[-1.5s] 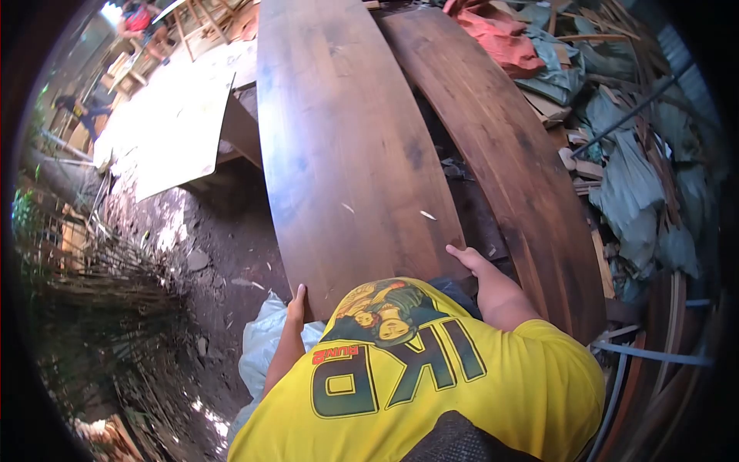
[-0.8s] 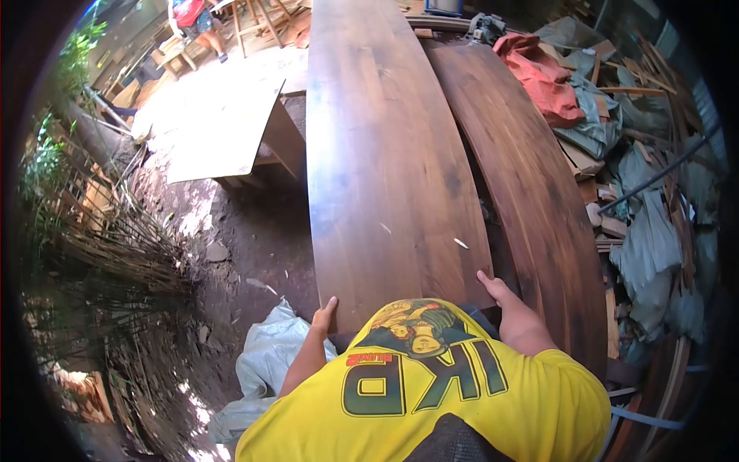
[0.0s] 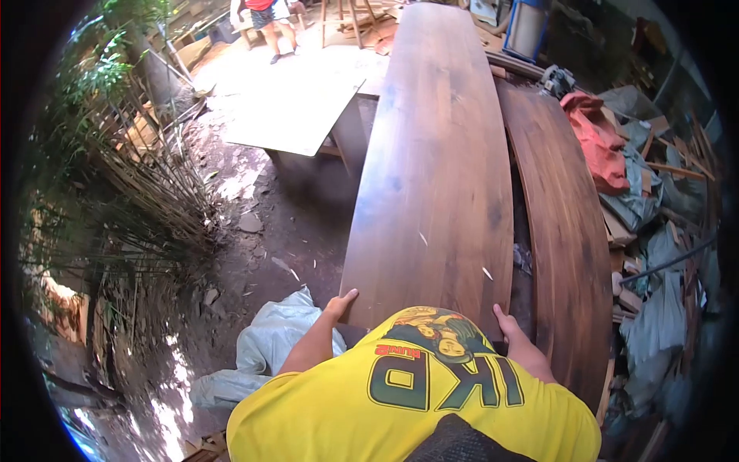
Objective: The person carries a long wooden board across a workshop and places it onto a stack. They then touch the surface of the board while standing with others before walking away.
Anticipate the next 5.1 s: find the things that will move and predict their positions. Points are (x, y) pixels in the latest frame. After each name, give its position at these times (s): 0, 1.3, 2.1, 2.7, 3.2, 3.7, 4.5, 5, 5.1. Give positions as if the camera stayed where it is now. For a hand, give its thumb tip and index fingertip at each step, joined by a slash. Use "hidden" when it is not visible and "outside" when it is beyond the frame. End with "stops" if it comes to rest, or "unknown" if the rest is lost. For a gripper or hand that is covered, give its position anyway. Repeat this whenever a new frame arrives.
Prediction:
long wide brown wooden board: (436, 167) (442, 171) (445, 168) (447, 160) (432, 154) (432, 148) (444, 149) stops
left hand: (356, 291)/(351, 299) (367, 301)/(362, 309) (358, 299)/(357, 309) (361, 298)/(358, 310) (354, 297)/(351, 309) (353, 291)/(349, 303) (357, 285)/(352, 297) (359, 289)/(356, 301) (359, 290)/(356, 301)
right hand: (496, 306)/(495, 316) (506, 308)/(508, 321) (501, 317)/(500, 327) (500, 321)/(499, 327) (495, 314)/(496, 321) stops

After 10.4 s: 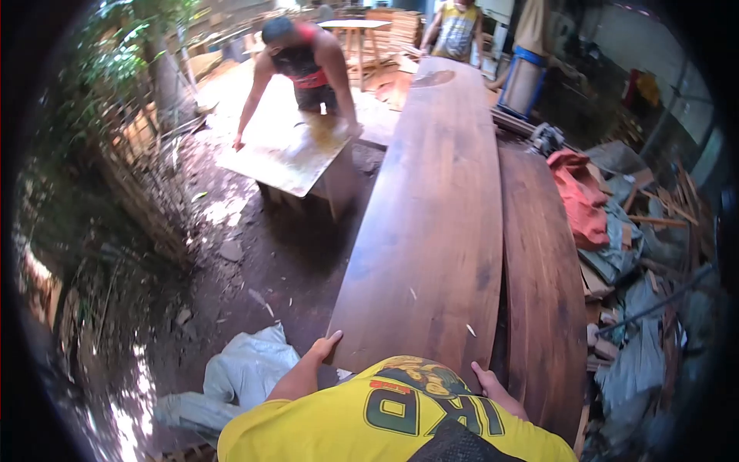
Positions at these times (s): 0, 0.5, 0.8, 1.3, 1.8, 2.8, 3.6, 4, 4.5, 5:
long wide brown wooden board: (435, 210) (431, 214) (427, 214) (422, 213) (426, 216) (450, 224) (454, 219) (460, 219) stops
left hand: (339, 333)/(336, 342) (341, 339)/(336, 347) (338, 342)/(335, 350) (335, 342)/(332, 351) (333, 342)/(329, 351) (348, 343)/(339, 353) (356, 341)/(350, 353) (363, 340)/(353, 353) (369, 345)/(357, 357) (356, 342)/(348, 351)
right hand: (472, 364)/(471, 370) (476, 365)/(476, 371) (475, 365)/(476, 371) (473, 364)/(475, 370) (470, 370)/(472, 375) (501, 371)/(500, 377) (521, 362)/(518, 367) (525, 360)/(520, 365) (526, 361)/(521, 366) (504, 362)/(500, 369)

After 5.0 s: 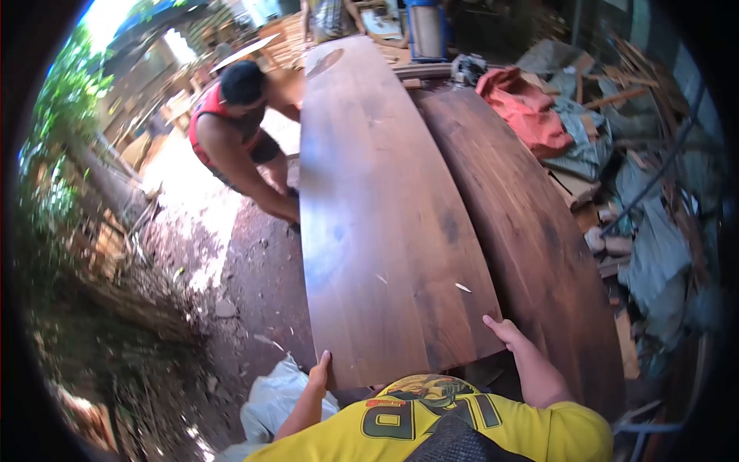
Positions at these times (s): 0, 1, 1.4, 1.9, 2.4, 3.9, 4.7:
long wide brown wooden board: (379, 199) (374, 217) (379, 219) (381, 229) (383, 233) (372, 198) (372, 198)
left hand: (327, 352)/(330, 361) (338, 342)/(342, 350) (345, 341)/(347, 348) (345, 347)/(349, 351) (347, 348)/(350, 353) (365, 368)/(354, 363) (314, 374)/(312, 371)
right hand: (486, 318)/(490, 325) (466, 320)/(475, 323) (466, 320)/(475, 322) (464, 325)/(472, 326) (465, 322)/(470, 323) (460, 322)/(471, 323) (440, 329)/(459, 316)

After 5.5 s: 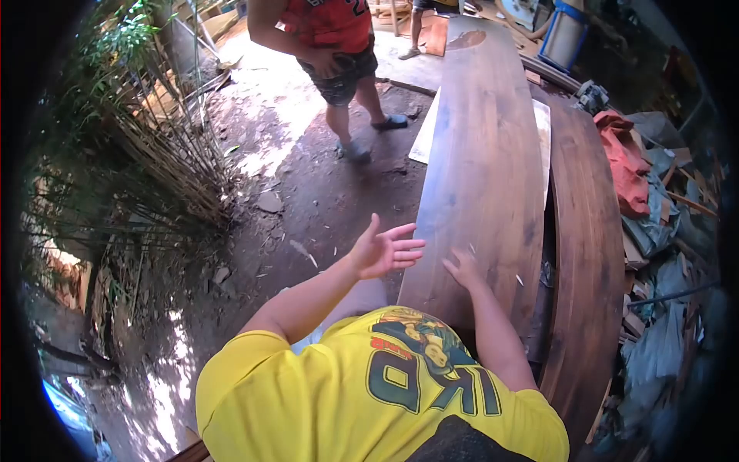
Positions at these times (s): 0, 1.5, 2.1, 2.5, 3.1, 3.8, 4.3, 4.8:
left hand: (374, 214)/(417, 227) (290, 219)/(290, 223) (398, 32)/(421, 65) (393, 25)/(398, 40) (309, 143)/(311, 145) (319, 144)/(318, 147) (353, 139)/(349, 142) (349, 143)/(346, 147)
right hand: (443, 263)/(453, 246) (401, 223)/(403, 237) (436, 249)/(434, 264) (441, 251)/(438, 264) (399, 235)/(393, 249) (410, 187)/(409, 199) (450, 205)/(448, 215) (444, 192)/(444, 201)

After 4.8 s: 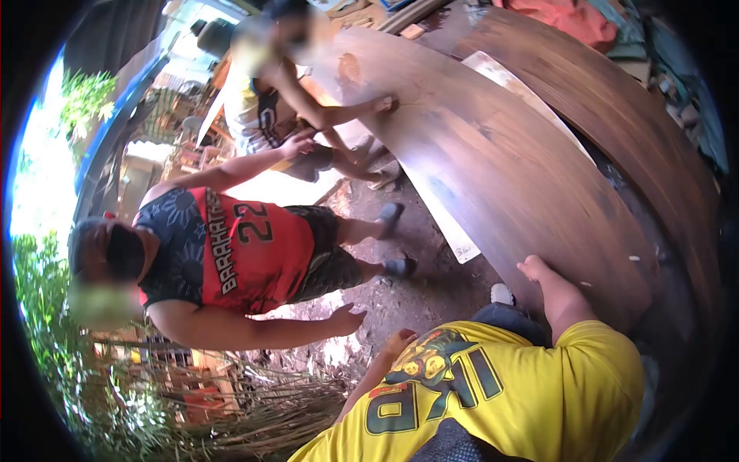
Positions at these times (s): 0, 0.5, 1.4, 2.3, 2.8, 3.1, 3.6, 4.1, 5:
left hand: (415, 334)/(414, 334) (419, 344)/(418, 345) (425, 359)/(424, 360) (423, 365)/(423, 364) (422, 363)/(421, 362) (425, 358)/(423, 356) (429, 340)/(424, 338) (427, 331)/(422, 330) (395, 365)/(394, 364)
right hand: (518, 264)/(525, 269) (515, 267)/(523, 277) (515, 278)/(525, 285) (518, 294)/(527, 301) (519, 290)/(526, 296) (522, 280)/(528, 274) (528, 270)/(537, 251) (529, 269)/(536, 251) (477, 297)/(484, 277)

